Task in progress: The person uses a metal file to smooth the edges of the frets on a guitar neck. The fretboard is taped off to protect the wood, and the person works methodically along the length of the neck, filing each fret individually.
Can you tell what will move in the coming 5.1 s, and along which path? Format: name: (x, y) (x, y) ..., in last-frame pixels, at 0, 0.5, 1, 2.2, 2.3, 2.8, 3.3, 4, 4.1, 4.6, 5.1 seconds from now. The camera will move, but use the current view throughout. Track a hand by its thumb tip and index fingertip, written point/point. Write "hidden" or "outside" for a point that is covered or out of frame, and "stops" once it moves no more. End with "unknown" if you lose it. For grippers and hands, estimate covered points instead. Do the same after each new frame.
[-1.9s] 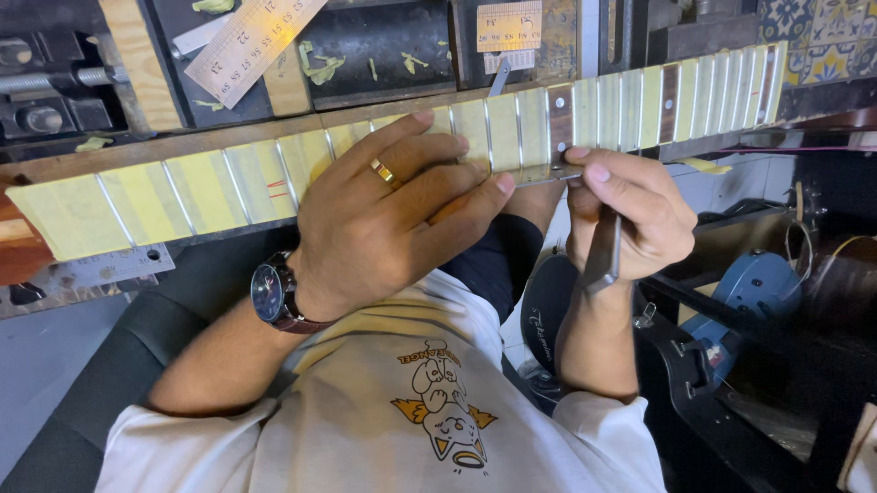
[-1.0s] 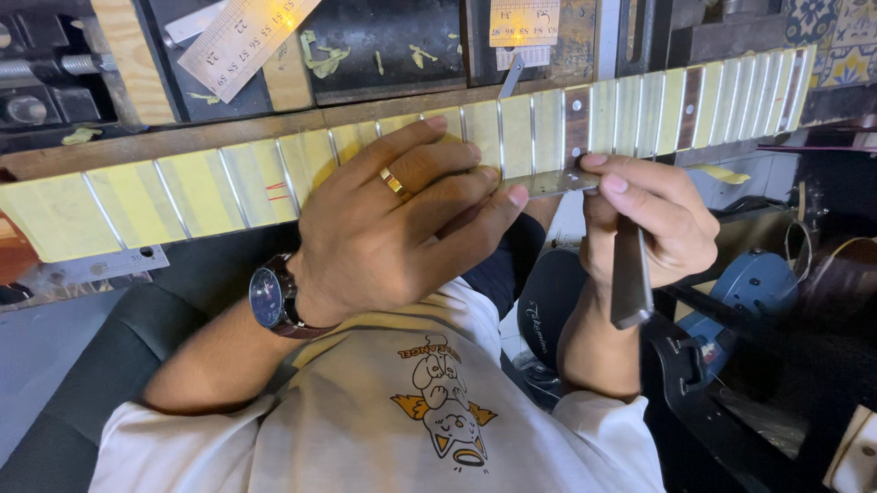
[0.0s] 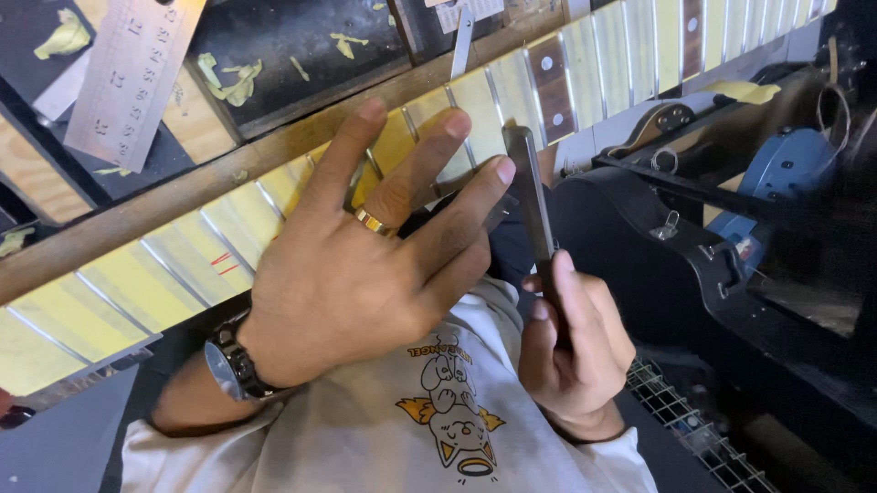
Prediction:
metal fret file with red handle: (537, 226) (564, 170) (535, 247) (556, 172) (555, 203) (518, 173) (783, 204) (749, 226) (738, 235) (695, 257) (670, 262)
small steel ruler: (499, 225) (496, 216) hidden (505, 216) (503, 216) (498, 215) (527, 194) (521, 173) stops
left hand: (486, 237)/(469, 235) (487, 232)/(460, 239) (499, 245)/(477, 228) (501, 226)/(483, 222) (502, 224)/(489, 215) (498, 221)/(476, 220) (442, 206)/(474, 221) (478, 182)/(487, 201) (479, 182)/(480, 198) (479, 195)/(482, 195) (487, 191)/(485, 196)
right hand: (552, 296)/(565, 259) (568, 260)/(591, 208) (546, 310)/(556, 278) (565, 264)/(581, 220) (564, 282)/(584, 244) (546, 281)/(538, 220) (641, 190)/(692, 199) (573, 159)/(591, 145) (577, 159)/(594, 148) (582, 141)/(607, 146) (603, 139)/(602, 150)

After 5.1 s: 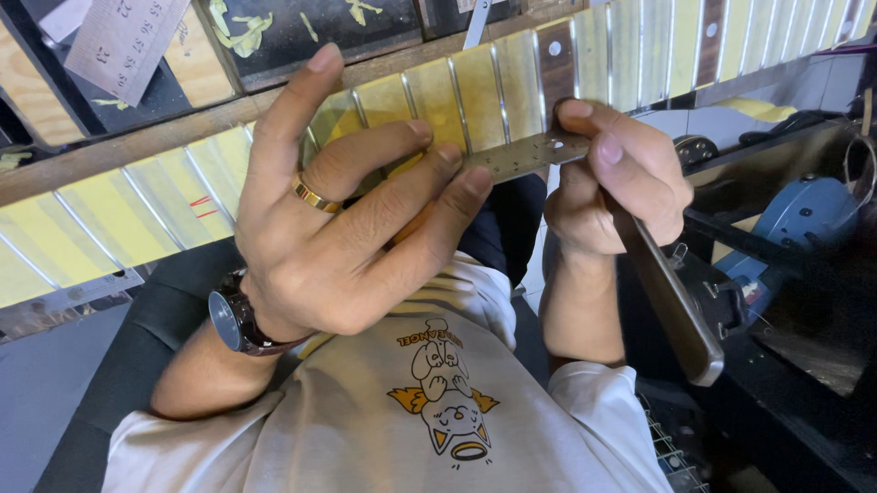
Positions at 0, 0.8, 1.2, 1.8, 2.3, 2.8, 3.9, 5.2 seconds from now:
metal fret file with red handle: (655, 274) (647, 282) (678, 266) (700, 274) (701, 273) (706, 273) (691, 267) (520, 223)
left hand: (469, 169)/(469, 175) (468, 170)/(469, 170) (461, 168)/(470, 161) (465, 174)/(476, 172) (472, 173)/(470, 170) (468, 177)/(474, 177) (470, 177)/(473, 182) (476, 219)/(468, 211)
right hand: (604, 140)/(599, 149) (578, 155)/(583, 147) (586, 116)/(586, 140) (587, 142)/(592, 154) (584, 142)/(590, 147) (586, 147)/(591, 151) (588, 138)/(588, 148) (525, 265)/(536, 248)

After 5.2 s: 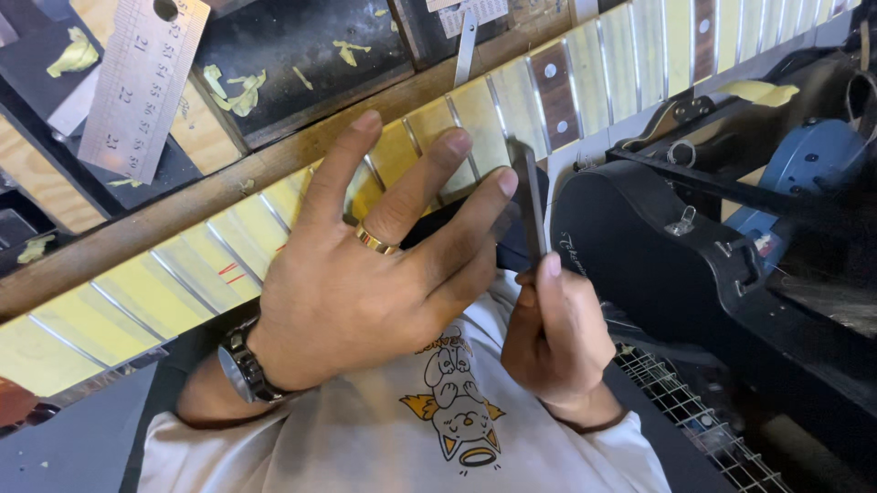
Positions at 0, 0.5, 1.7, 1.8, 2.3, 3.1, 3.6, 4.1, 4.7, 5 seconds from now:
metal fret file with red handle: (533, 233) (538, 201) (761, 275) (748, 279) (719, 266) (660, 280) (651, 282) (671, 278) (658, 269) (652, 269)
small steel ruler: hidden (496, 226) (529, 210) (532, 194) (527, 185) (518, 184) (514, 186) (517, 180) (510, 170) (508, 169)
left hand: (495, 249)/(484, 238) (496, 245)/(467, 238) (464, 237)/(492, 235) (474, 208)/(496, 226) (478, 202)/(496, 206) (484, 210)/(488, 208) (499, 207)/(474, 222) (484, 203)/(478, 210) (478, 190)/(475, 198) (467, 197)/(479, 195)
right hand: (542, 271)/(553, 259) (541, 272)/(564, 233) (587, 179)/(633, 172) (585, 163)/(624, 166) (586, 155)/(606, 165) (589, 156)/(593, 160) (585, 151)/(591, 164) (582, 146)/(593, 155) (586, 128)/(588, 139) (580, 127)/(586, 138)

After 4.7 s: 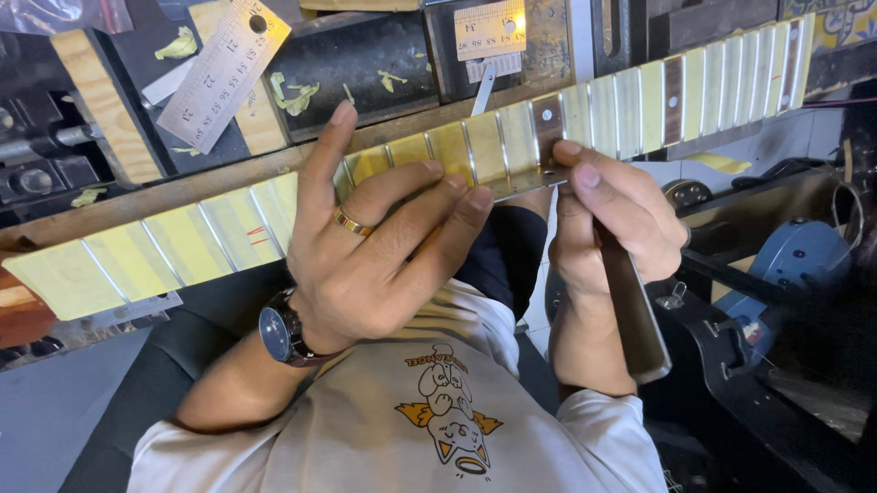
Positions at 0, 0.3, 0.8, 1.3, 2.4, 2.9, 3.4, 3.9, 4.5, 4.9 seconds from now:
metal fret file with red handle: (628, 294) (623, 294) (622, 282) (595, 271) (734, 217) (603, 228) (592, 243) (585, 252) (597, 252) (609, 254)
small steel ruler: (508, 188) (507, 187) (509, 182) (492, 253) (504, 225) (516, 180) (513, 179) (510, 183) (512, 189) (515, 192)
left hand: (479, 194)/(476, 201) (469, 198)/(479, 199) (467, 186)/(481, 189) (473, 232)/(454, 250) (440, 210)/(469, 232) (476, 181)/(491, 191) (483, 181)/(479, 197) (477, 186)/(480, 198) (477, 192)/(488, 200) (477, 199)/(490, 201)
right hand: (577, 167)/(577, 174) (573, 167)/(575, 173) (561, 173)/(576, 159) (573, 340)/(616, 264) (591, 243)/(617, 242) (552, 169)/(579, 164) (555, 176)/(584, 172) (544, 177)/(572, 173) (560, 176)/(576, 179) (569, 177)/(579, 186)

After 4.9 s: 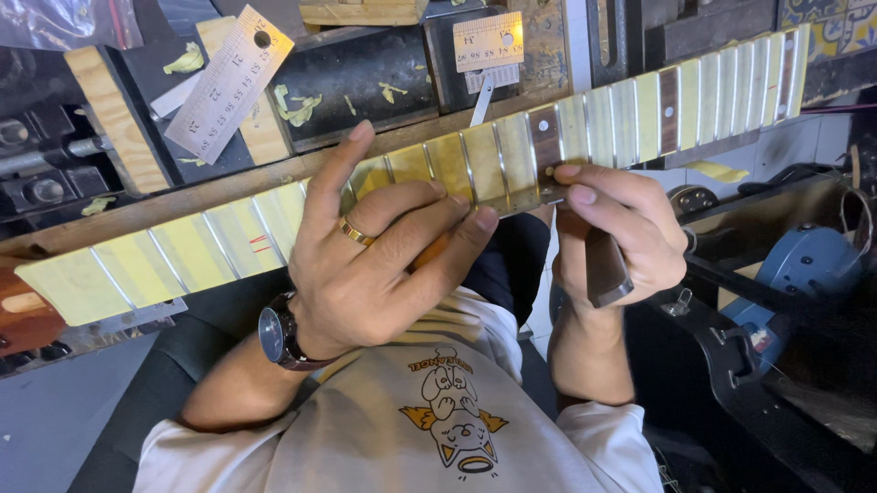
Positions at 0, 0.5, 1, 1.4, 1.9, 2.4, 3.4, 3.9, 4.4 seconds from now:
metal fret file with red handle: (604, 266) (606, 265) (617, 236) (599, 237) (577, 218) (569, 229) (542, 128) (542, 128) (541, 118)
small steel ruler: (510, 204) (507, 204) (505, 181) (504, 179) (502, 166) (502, 168) hidden hidden hidden
left hand: (472, 212)/(485, 214) (478, 215)/(485, 217) (464, 194)/(477, 187) (470, 184)/(473, 186) (464, 187)/(471, 175) (466, 186)/(468, 181) (447, 127)/(463, 144) (439, 129)/(461, 138) (450, 138)/(460, 141)
right hand: (564, 189)/(574, 198) (560, 204)/(572, 199) (564, 167)/(574, 179) (563, 172)/(571, 173) (562, 165)/(569, 152) (549, 168)/(568, 157) (555, 115)/(556, 104) (549, 118)/(555, 106) (555, 114)/(547, 104)

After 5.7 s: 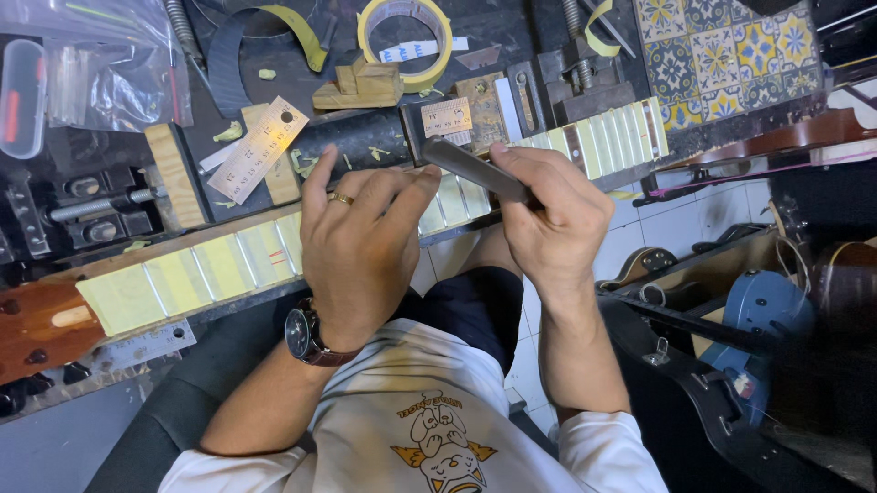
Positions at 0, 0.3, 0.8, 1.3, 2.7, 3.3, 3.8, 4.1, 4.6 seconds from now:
metal fret file with red handle: (481, 173) (487, 187) (489, 190) (485, 188) (504, 210) (496, 216) (508, 219) (508, 220) (513, 226)
left hand: (401, 182)/(433, 180) (405, 192)/(437, 192) (416, 192)/(438, 194) (423, 190)/(438, 197) (404, 208)/(444, 209) (432, 206)/(441, 215) (425, 213)/(445, 215) (427, 212)/(446, 215) (433, 214)/(444, 225)
right hand: (509, 165)/(495, 155) (506, 175)/(499, 166) (507, 181)/(500, 170) (505, 180)/(498, 169) (514, 194)/(506, 187) (511, 195)/(503, 187) (521, 204)/(507, 192) (517, 199)/(505, 193) (529, 214)/(511, 198)

